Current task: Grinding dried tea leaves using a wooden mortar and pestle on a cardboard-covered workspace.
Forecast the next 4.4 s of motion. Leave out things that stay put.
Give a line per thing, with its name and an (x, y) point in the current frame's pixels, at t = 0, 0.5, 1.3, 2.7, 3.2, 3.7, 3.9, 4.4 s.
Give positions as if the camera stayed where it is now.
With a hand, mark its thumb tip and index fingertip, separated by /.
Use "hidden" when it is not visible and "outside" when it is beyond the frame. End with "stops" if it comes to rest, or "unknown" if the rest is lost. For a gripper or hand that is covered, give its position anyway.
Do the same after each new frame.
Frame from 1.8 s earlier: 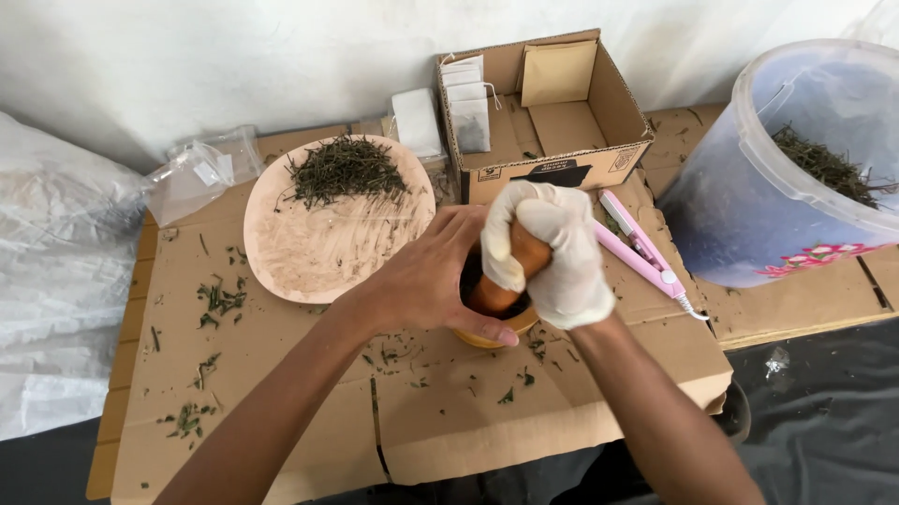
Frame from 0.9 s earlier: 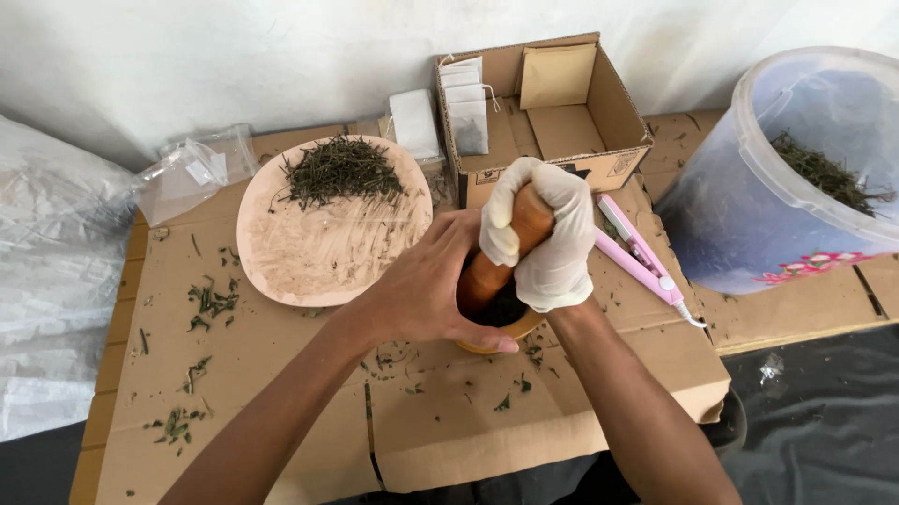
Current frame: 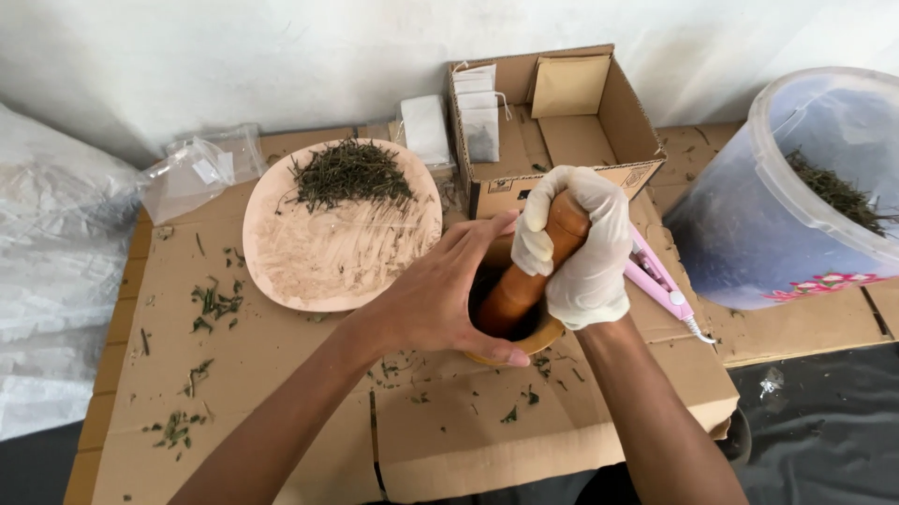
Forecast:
wooden pestle: (534, 264) (539, 269) (531, 258) (517, 245) (549, 281) (507, 240) (539, 256) (552, 279)
left hand: (522, 373)/(513, 218) (527, 377)/(516, 227) (526, 374)/(515, 225) (531, 373)/(512, 240) (527, 373)/(504, 216) (527, 363)/(511, 227) (525, 365)/(505, 204) (528, 367)/(508, 209)
right hand: (554, 179)/(530, 221) (550, 213)/(517, 250) (539, 148)/(524, 204) (495, 166)/(484, 226) (536, 205)/(525, 262) (511, 157)/(487, 192) (591, 141)/(559, 195) (530, 243)/(524, 253)

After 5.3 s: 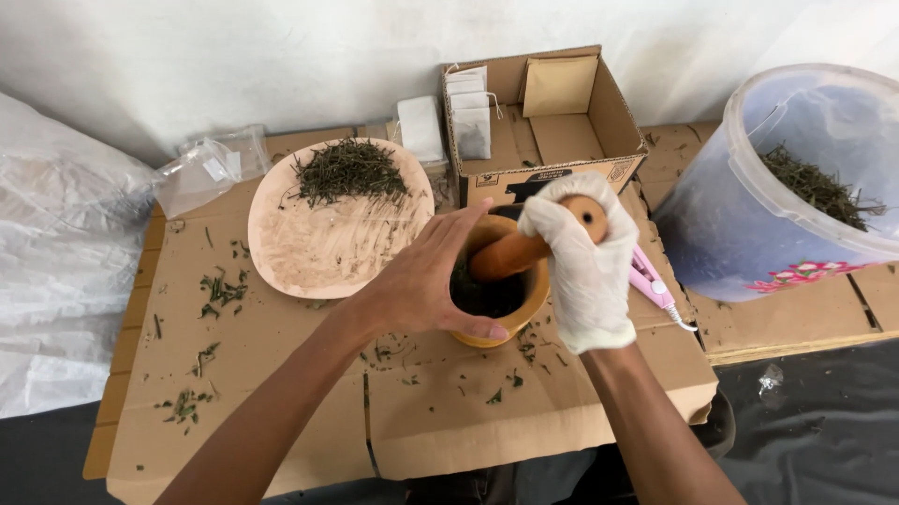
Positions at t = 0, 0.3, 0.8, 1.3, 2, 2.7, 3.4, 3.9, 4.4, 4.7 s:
wooden pestle: (534, 243) (509, 232) (483, 251) (507, 237) (533, 242) (513, 247) (483, 251) (505, 255) (514, 246) (500, 249)
left hand: (507, 347)/(492, 203) (505, 342)/(486, 194) (507, 342)/(490, 225) (510, 343)/(493, 202) (509, 345)/(486, 197) (511, 346)/(483, 200) (515, 350)/(487, 205) (507, 346)/(482, 195) (507, 351)/(476, 196) (507, 348)/(484, 195)
right hand: (523, 203)/(533, 204) (534, 153)/(544, 160) (418, 206)/(422, 222) (502, 171)/(481, 207) (549, 167)/(521, 214) (488, 171)/(489, 212) (454, 165)/(449, 207) (539, 173)/(508, 218) (490, 176)/(480, 219) (488, 189)/(483, 219)

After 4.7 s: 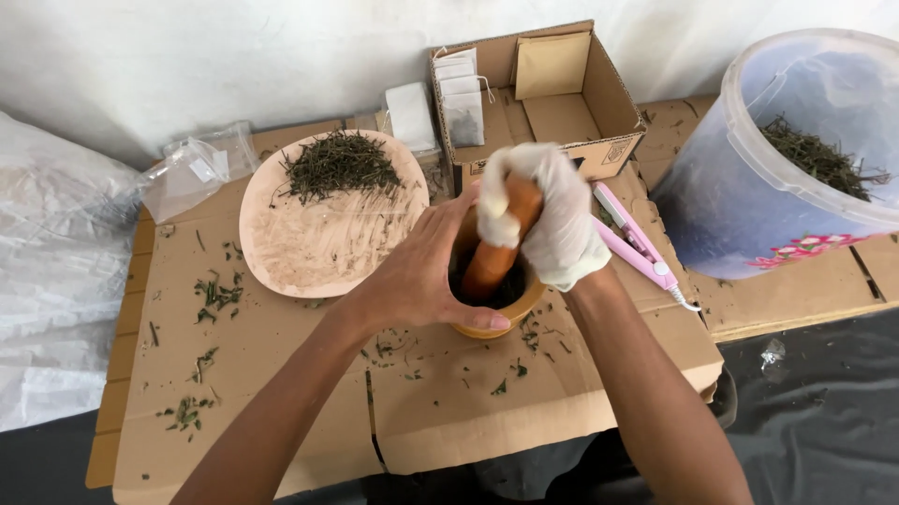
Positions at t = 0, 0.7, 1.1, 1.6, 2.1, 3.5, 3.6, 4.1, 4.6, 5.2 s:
wooden pestle: (501, 238) (487, 232) (496, 231) (507, 259) (504, 217) (429, 253) (426, 234) (514, 218) (569, 212) (524, 226)
left hand: (512, 339)/(482, 184) (510, 337)/(488, 202) (511, 334)/(486, 197) (516, 337)/(487, 198) (509, 339)/(483, 184) (497, 328)/(493, 234) (502, 329)/(494, 236) (506, 343)/(489, 193) (509, 338)/(485, 190) (510, 329)/(491, 188)
right hand: (487, 177)/(482, 209) (480, 151)/(467, 196) (463, 160)/(462, 216) (492, 188)/(490, 239) (542, 110)/(514, 160) (367, 218)/(405, 292) (359, 178)/(405, 272) (552, 147)/(503, 197) (652, 79)/(593, 162) (552, 109)/(533, 169)

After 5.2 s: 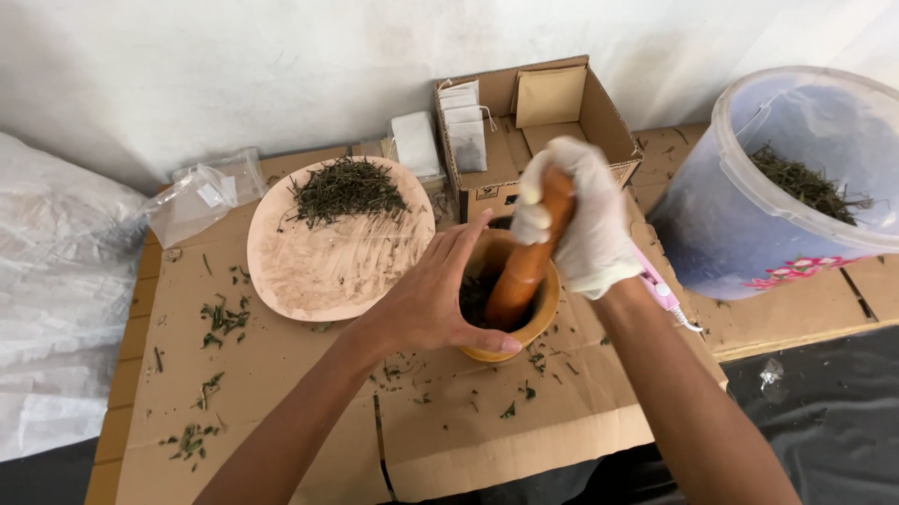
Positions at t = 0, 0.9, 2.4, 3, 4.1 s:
wooden pestle: (531, 250) (543, 257) (510, 261) (492, 275) (501, 304)
wooden mortar: (504, 297) (503, 299) (497, 307) (494, 312) (494, 314)
left hand: (518, 349)/(494, 212) (517, 344)/(493, 213) (518, 355)/(494, 217) (517, 358)/(494, 229) (503, 314)/(508, 260)
right hand: (555, 141)/(539, 196) (619, 184)/(609, 211) (504, 193)/(498, 227) (464, 218)/(489, 263) (444, 310)/(478, 316)

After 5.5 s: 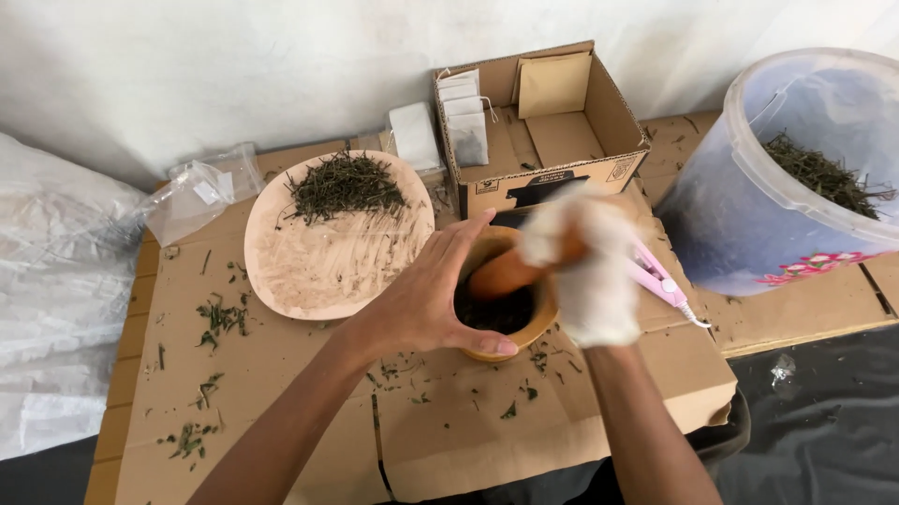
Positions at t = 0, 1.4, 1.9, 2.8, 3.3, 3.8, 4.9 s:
wooden pestle: (527, 260) (513, 249) (510, 244) (527, 262) (521, 249) (517, 245) (586, 250)
left hand: (512, 345)/(494, 211) (515, 344)/(494, 205) (523, 336)/(463, 209) (492, 366)/(513, 213) (496, 364)/(495, 214) (517, 365)/(487, 225) (521, 350)/(502, 213)
right hand: (641, 225)/(578, 227) (553, 137)/(521, 197) (487, 223)/(484, 241) (487, 238)/(508, 252) (474, 225)/(504, 241) (495, 220)/(523, 229) (574, 195)/(612, 199)

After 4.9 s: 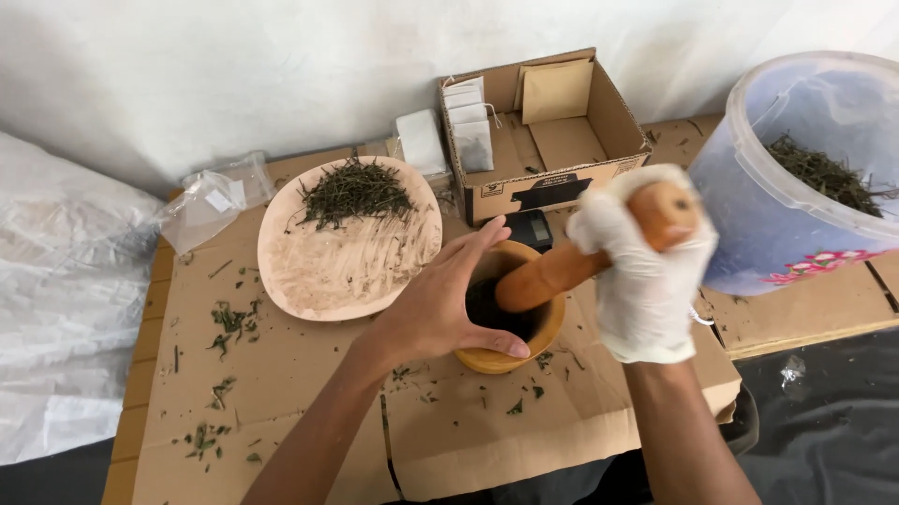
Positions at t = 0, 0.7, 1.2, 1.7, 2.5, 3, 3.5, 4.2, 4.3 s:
wooden pestle: (590, 255) (595, 256) (570, 270) (535, 262) (538, 252) (533, 253) (527, 259) (520, 250) (520, 264)
wooden mortar: (508, 309) (519, 315) (530, 317) (525, 311) (525, 307) (514, 302) (501, 308) (503, 310) (506, 317)
left hand: (528, 353)/(508, 222) (527, 377)/(504, 238) (539, 370)/(521, 230) (512, 369)/(512, 223) (529, 356)/(523, 225) (522, 365)/(509, 222) (526, 368)/(482, 223) (497, 379)/(498, 221) (501, 381)/(508, 227)
right hand: (578, 203)/(614, 206) (586, 235)/(613, 216) (542, 253)/(567, 244) (523, 255)/(539, 250) (497, 232)/(520, 238) (489, 256)/(497, 244) (488, 257)/(506, 244) (488, 252)/(500, 237) (488, 268)/(500, 250)

